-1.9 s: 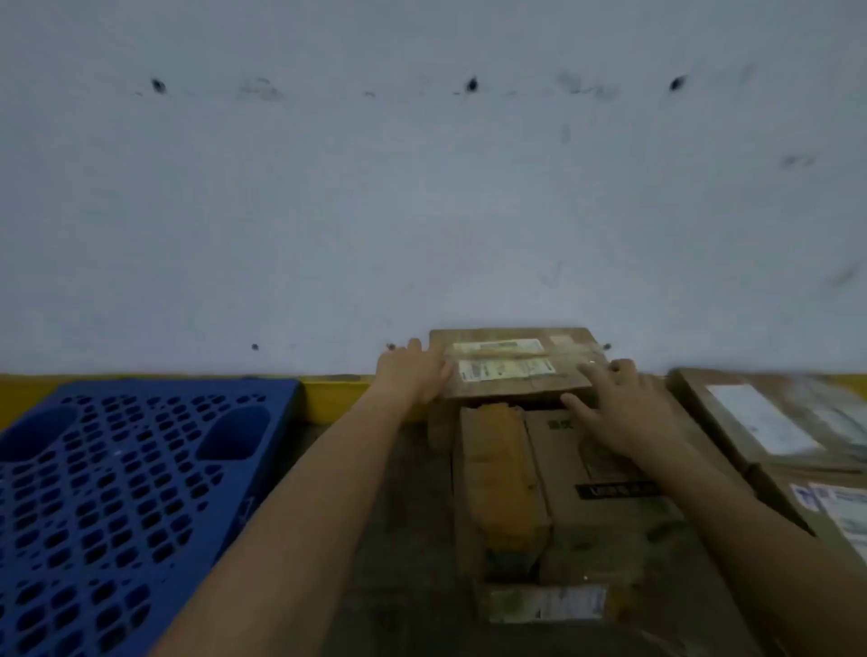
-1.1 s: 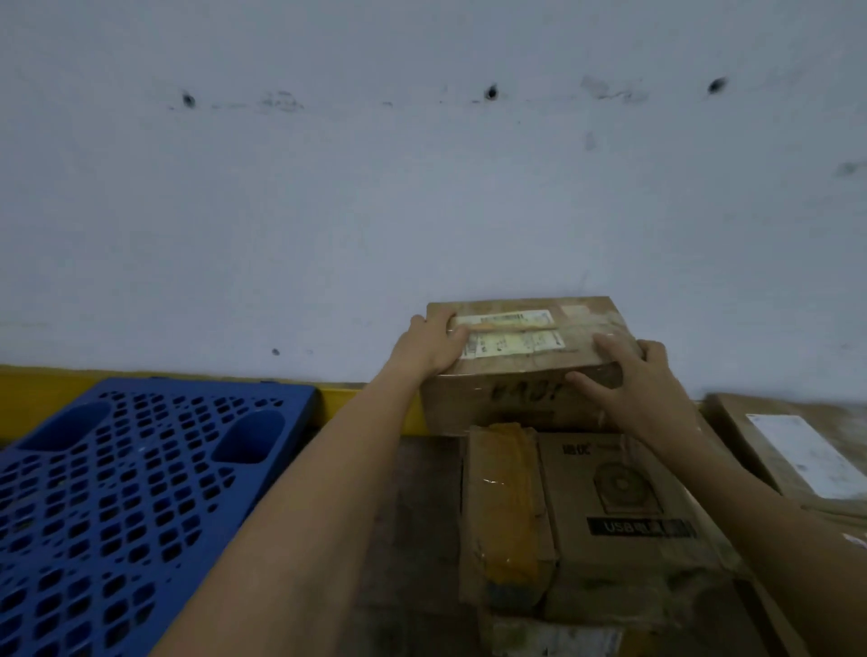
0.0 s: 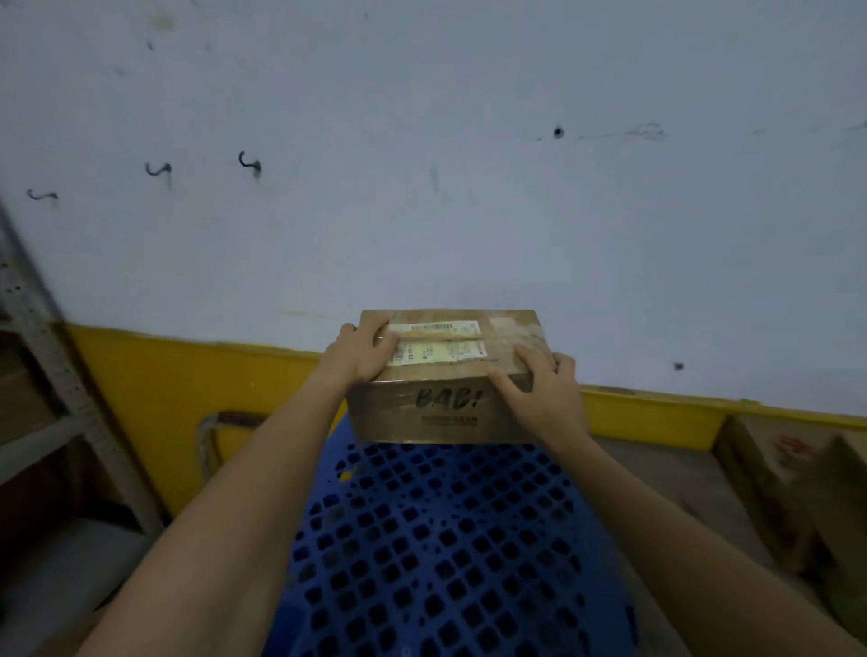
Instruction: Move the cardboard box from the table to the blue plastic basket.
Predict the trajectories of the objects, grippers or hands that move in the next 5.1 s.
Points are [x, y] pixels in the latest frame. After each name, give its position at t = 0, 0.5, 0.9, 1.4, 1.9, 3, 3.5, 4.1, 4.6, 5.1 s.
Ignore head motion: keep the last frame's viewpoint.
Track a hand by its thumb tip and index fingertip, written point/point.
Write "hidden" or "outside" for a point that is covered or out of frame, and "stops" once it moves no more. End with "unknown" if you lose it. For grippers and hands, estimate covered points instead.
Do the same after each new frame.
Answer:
cardboard box marked BABI: [450, 377] [426, 386] [433, 363] [430, 359] stops
narrow box with orange tape: [833, 515] [833, 515] [833, 515] [833, 515] [833, 515] outside outside [627, 436] [374, 429] [365, 401]
left hand: [395, 331]/[385, 317] [377, 339]/[377, 327] [392, 319]/[391, 311] [383, 308]/[377, 306] [510, 329]/[502, 320] outside/[857, 425] outside [623, 375]/[622, 359] [376, 381]/[381, 369] [372, 358]/[375, 343]
right hand: [491, 365]/[516, 344] [439, 367]/[469, 352] [446, 342]/[472, 332] [450, 342]/[474, 327] [562, 375]/[581, 348] outside outside [604, 448]/[642, 392] [329, 438]/[383, 392] [323, 398]/[375, 366]

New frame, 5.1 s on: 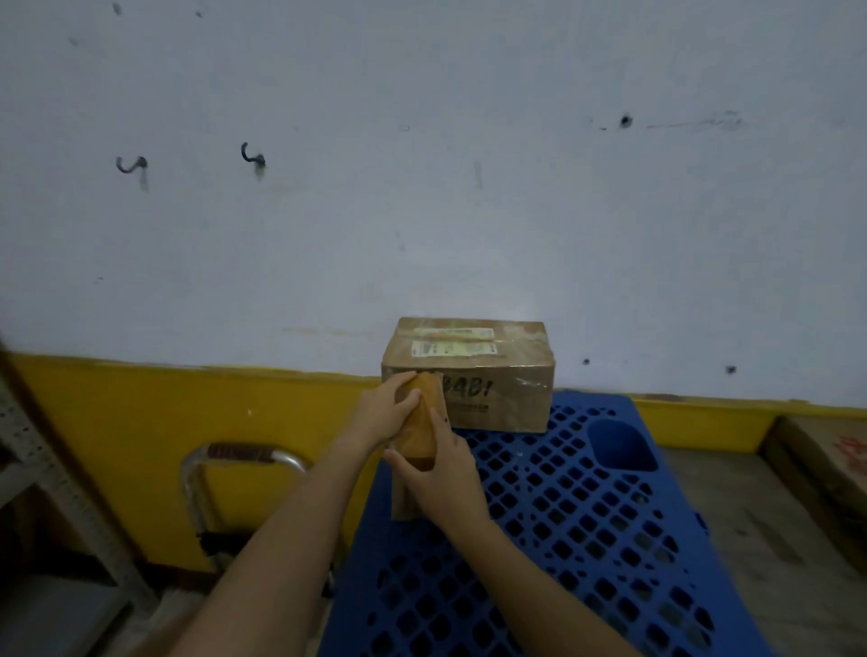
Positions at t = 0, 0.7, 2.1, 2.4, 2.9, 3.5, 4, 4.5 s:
narrow box with orange tape: [419, 436] [410, 433] [410, 438] [411, 445] [393, 430] stops
USB fan cardboard box: outside outside outside outside outside outside outside [858, 453]
left hand: [418, 384]/[415, 365] [417, 380]/[412, 366] [408, 372]/[408, 363] [438, 351]/[435, 335] [794, 403]/[748, 373] outside outside [803, 391]/[761, 364]
right hand: [383, 443]/[431, 396] [368, 435]/[423, 390] [401, 416]/[440, 382] [470, 415]/[496, 374] [862, 460]/outside outside outside outside

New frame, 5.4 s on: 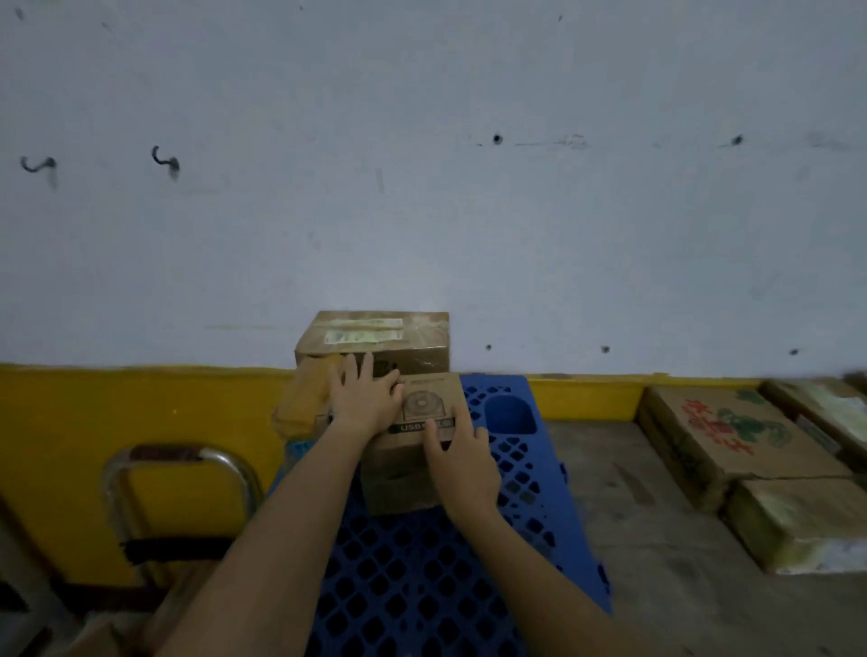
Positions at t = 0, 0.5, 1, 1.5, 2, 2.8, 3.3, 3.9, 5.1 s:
USB fan cardboard box: [413, 439] [399, 420] [398, 418] [400, 417] [385, 415] stops
taped box with yellowish label: [829, 413] [829, 413] [829, 413] [829, 413] [829, 413] [829, 413] [830, 446] [823, 452] outside
left hand: [399, 380]/[396, 364] [391, 368]/[366, 356] [390, 362]/[352, 358] [394, 361]/[363, 359] [601, 394]/[562, 375] [806, 413]/[776, 398] [823, 397]/[794, 382] [817, 401]/[796, 383] [860, 328]/[842, 311]
right hand: [429, 417]/[462, 397] [415, 402]/[446, 387] [408, 398]/[442, 383] [427, 400]/[465, 367] [664, 469]/[681, 426] outside outside outside outside

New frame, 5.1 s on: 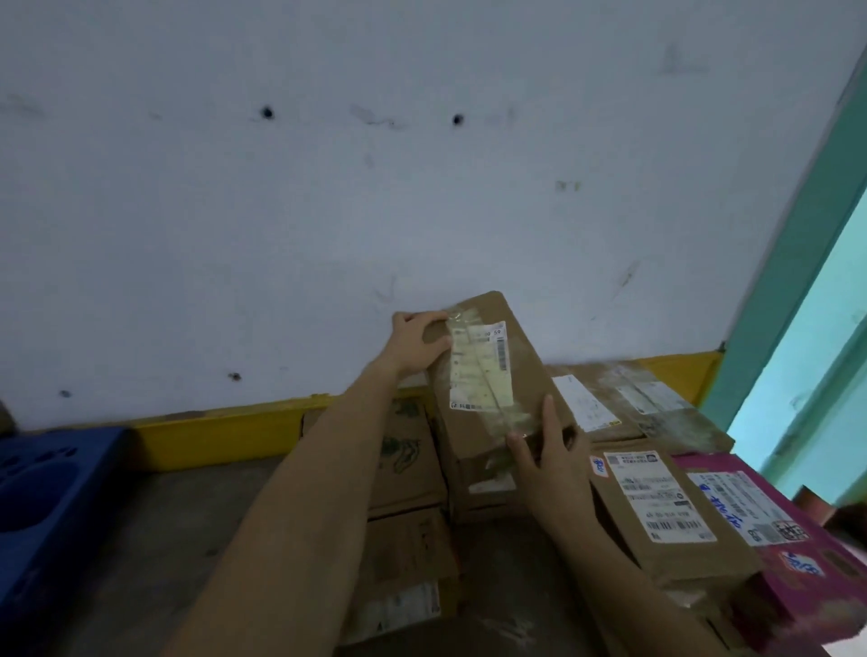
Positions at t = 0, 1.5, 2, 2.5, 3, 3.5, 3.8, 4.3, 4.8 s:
taped box with yellowish label: [493, 390] [43, 481] [60, 457] [49, 454] [46, 454] [42, 455] [47, 430] stops
left hand: [448, 334]/[446, 313] outside outside/[14, 420] outside/[4, 420] outside/[13, 406] outside/[3, 412] [72, 414]/[92, 402] [420, 451]/[413, 433] [585, 481]/[568, 446]
right hand: [510, 427]/[550, 386] outside outside outside outside/[0, 449] outside/[36, 432] [122, 468]/[184, 429] [490, 490]/[519, 455] [704, 549]/[741, 521]

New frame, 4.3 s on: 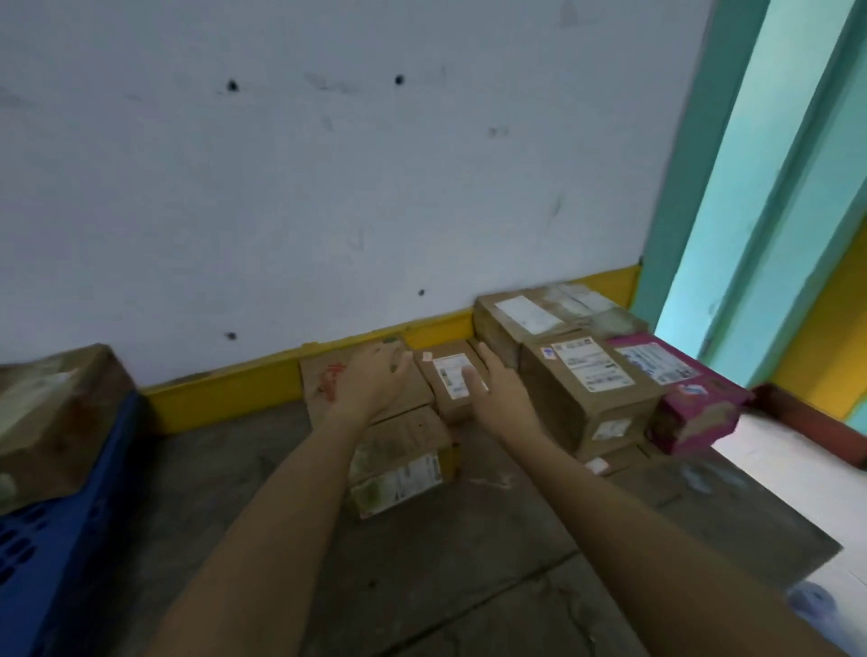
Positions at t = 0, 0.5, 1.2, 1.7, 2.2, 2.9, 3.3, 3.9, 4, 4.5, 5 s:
brown box with white shipping label: [589, 389] [589, 389] [591, 388] [598, 403] [584, 392] [120, 552] outside outside outside [4, 544] outside
left hand: [408, 350]/[399, 344] [536, 361]/[522, 340] [554, 356]/[538, 340] [555, 377]/[543, 359] [536, 356]/[526, 342] outside outside outside outside outside outside
right hand: [465, 360]/[483, 339] [620, 382]/[645, 362] [615, 398]/[638, 379] [619, 418]/[642, 396] [610, 409]/[633, 381] outside/[113, 575] outside outside outside outside outside

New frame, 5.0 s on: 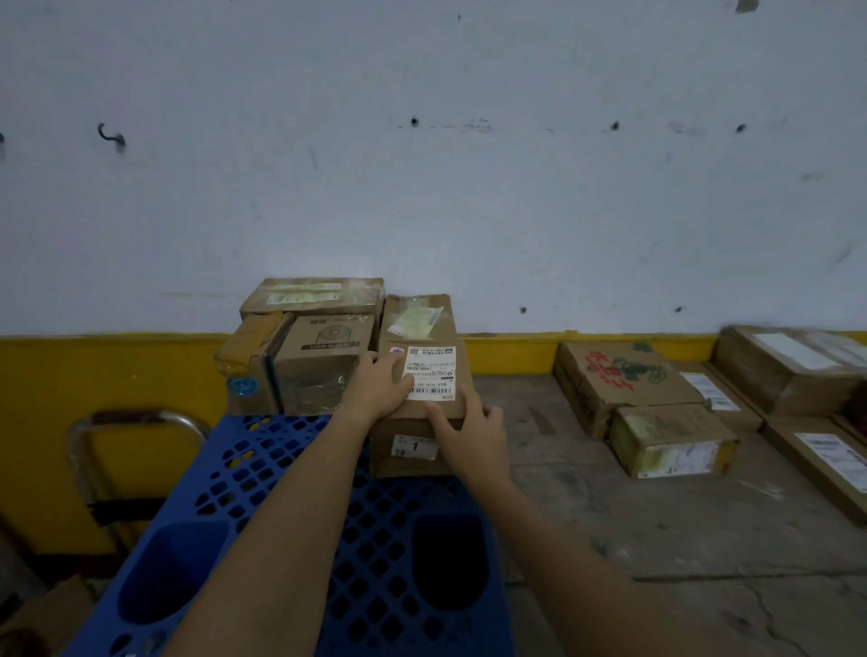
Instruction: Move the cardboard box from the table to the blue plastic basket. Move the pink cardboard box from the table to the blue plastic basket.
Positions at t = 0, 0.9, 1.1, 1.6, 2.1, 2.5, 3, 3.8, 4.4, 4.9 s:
pink cardboard box: outside outside outside outside outside outside outside [818, 626] [450, 614] [428, 542]
left hand: [411, 375]/[399, 349] [748, 434]/[710, 410] outside/[838, 443] outside outside outside outside [727, 542]/[686, 500] [411, 538]/[404, 492] [403, 477]/[399, 449]
right hand: [432, 398]/[462, 381] [843, 493]/[830, 459] outside outside outside outside outside outside outside/[558, 606] [441, 563]/[495, 518]

